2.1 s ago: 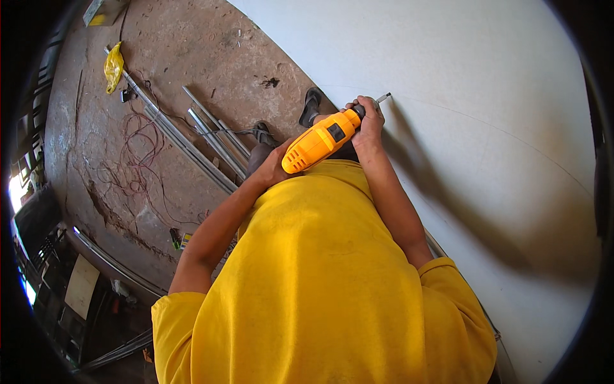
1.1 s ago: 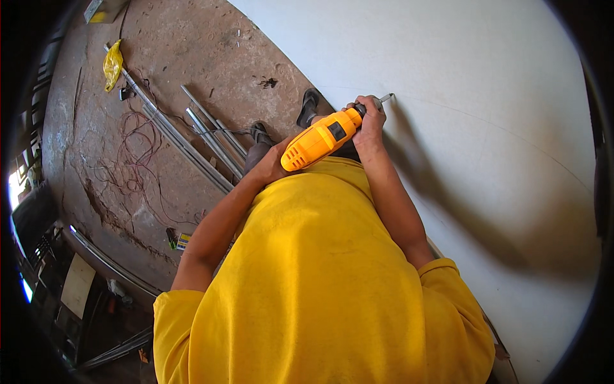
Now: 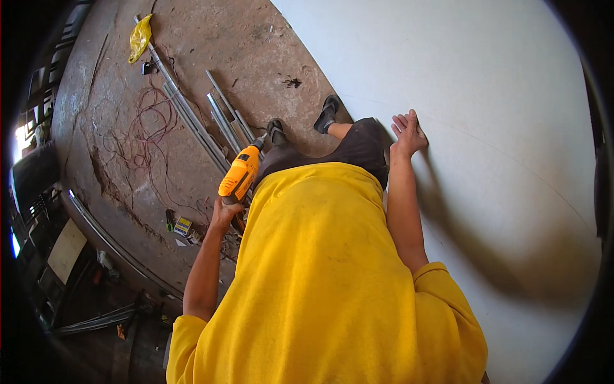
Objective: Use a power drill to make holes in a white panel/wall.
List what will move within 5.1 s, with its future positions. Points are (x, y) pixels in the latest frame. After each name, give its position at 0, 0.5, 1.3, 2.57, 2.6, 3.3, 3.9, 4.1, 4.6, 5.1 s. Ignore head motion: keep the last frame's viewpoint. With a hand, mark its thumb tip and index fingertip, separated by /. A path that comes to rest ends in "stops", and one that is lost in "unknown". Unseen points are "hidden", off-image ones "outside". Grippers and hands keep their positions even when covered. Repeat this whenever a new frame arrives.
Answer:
orange power drill: (242, 173) (233, 182) (235, 177) (263, 167) (263, 164) (268, 171) (283, 183) (291, 183) (301, 182) (299, 184)
left hand: (242, 207)/(240, 195) (234, 208)/(234, 201) (241, 199)/(240, 194) (265, 192)/(267, 182) (265, 194)/(267, 182) (237, 221)/(244, 186) (250, 219)/(255, 179) (265, 218)/(267, 176) (277, 219)/(279, 175) (276, 217)/(278, 176)
right hand: (411, 112)/(407, 113) (409, 113)/(406, 113) (341, 105)/(342, 104) (308, 103)/(307, 102) (308, 108)/(307, 105) (345, 119)/(333, 109) (373, 144)/(367, 139) (377, 138)/(370, 133) (388, 134)/(379, 130) (388, 135)/(380, 131)

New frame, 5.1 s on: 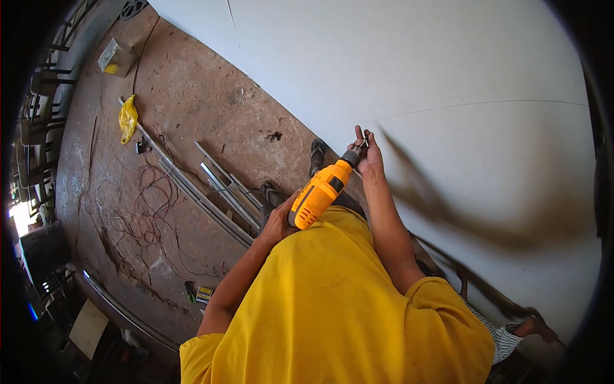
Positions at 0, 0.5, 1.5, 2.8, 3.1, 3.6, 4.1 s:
orange power drill: (320, 193) (320, 194) (326, 188) (294, 194) (293, 191) (286, 188) (267, 206)
left hand: (311, 225)/(302, 189) (309, 225)/(300, 189) (319, 220)/(308, 182) (300, 227)/(275, 194) (298, 226)/(274, 193) (285, 227)/(260, 194) (273, 230)/(268, 211)
right hand: (373, 133)/(366, 131) (370, 133)/(362, 133) (372, 129)/(364, 129) (316, 127)/(301, 128) (319, 125)/(310, 129) (319, 123)/(310, 125) (318, 119)/(283, 120)

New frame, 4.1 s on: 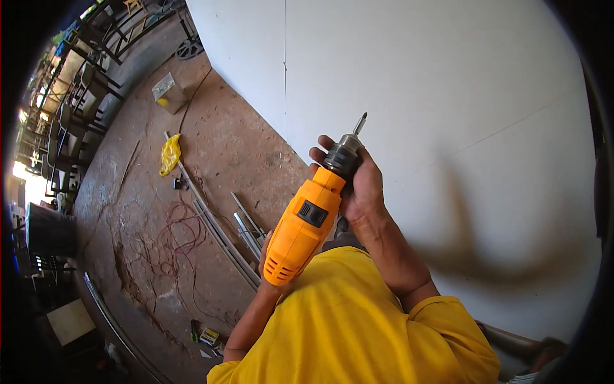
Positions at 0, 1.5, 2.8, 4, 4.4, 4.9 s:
orange power drill: (306, 222) (340, 226) (361, 232) stops
left hand: (304, 258)/(303, 234) (322, 259)/(313, 224) (344, 261)/(337, 227) (351, 262)/(338, 230) (353, 256)/(343, 226) (354, 256)/(342, 224)
right hand: (356, 142)/(330, 139) (380, 187)/(371, 182) (398, 184)/(393, 183) stops

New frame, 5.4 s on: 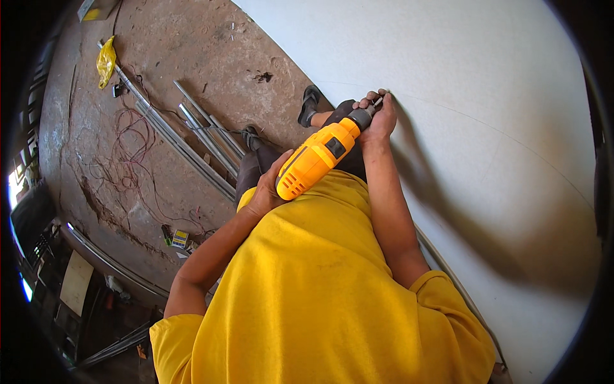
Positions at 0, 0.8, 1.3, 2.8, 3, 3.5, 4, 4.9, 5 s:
left hand: (306, 195)/(293, 151) (304, 192)/(290, 150) (305, 190)/(292, 147) (304, 189)/(294, 146) (306, 190)/(294, 145) (307, 190)/(296, 147) (308, 189)/(298, 147) (298, 184)/(286, 144) (294, 185)/(281, 146)
right hand: (389, 95)/(381, 93) (386, 93)/(376, 93) (382, 91)/(374, 91) (357, 104)/(345, 115) (357, 103)/(348, 113) (358, 101)/(348, 108) (357, 102)/(350, 107) (353, 100)/(344, 107) (346, 101)/(338, 108)

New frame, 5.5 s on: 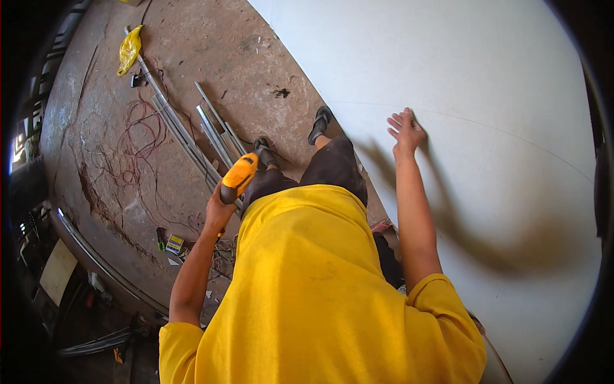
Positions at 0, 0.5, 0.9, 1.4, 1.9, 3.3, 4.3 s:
orange power drill: (239, 176) (214, 214) (220, 209) (220, 180) (236, 149) (245, 113) (272, 110)
left hand: (235, 206)/(224, 178) (214, 230)/(203, 215) (219, 227)/(209, 209) (219, 198)/(208, 178) (237, 167)/(234, 161) (245, 138)/(247, 129) (267, 140)/(271, 127)
right hand: (406, 109)/(399, 114) (408, 106)/(402, 111) (354, 196)/(352, 194) (348, 172)/(348, 167) (323, 139)/(322, 137) (296, 112)/(297, 112) (353, 94)/(349, 94)

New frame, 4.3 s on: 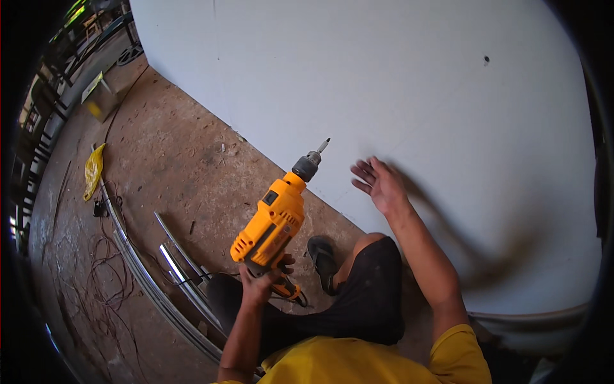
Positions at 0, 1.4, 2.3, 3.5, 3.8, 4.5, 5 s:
orange power drill: (272, 220) (332, 243) (334, 245) (339, 248) (339, 248) (340, 248) (338, 256)
left hand: (280, 270)/(278, 249) (325, 281)/(303, 250) (326, 283)/(307, 253) (325, 293)/(305, 266) (324, 294)/(299, 269) (330, 295)/(305, 266) (300, 297)/(296, 283)
right hand: (374, 159)/(368, 161) (377, 174)/(368, 173) (376, 174)/(370, 174) (376, 179)/(370, 179) (376, 179)/(370, 179) (373, 199)/(355, 193) (359, 202)/(352, 200)

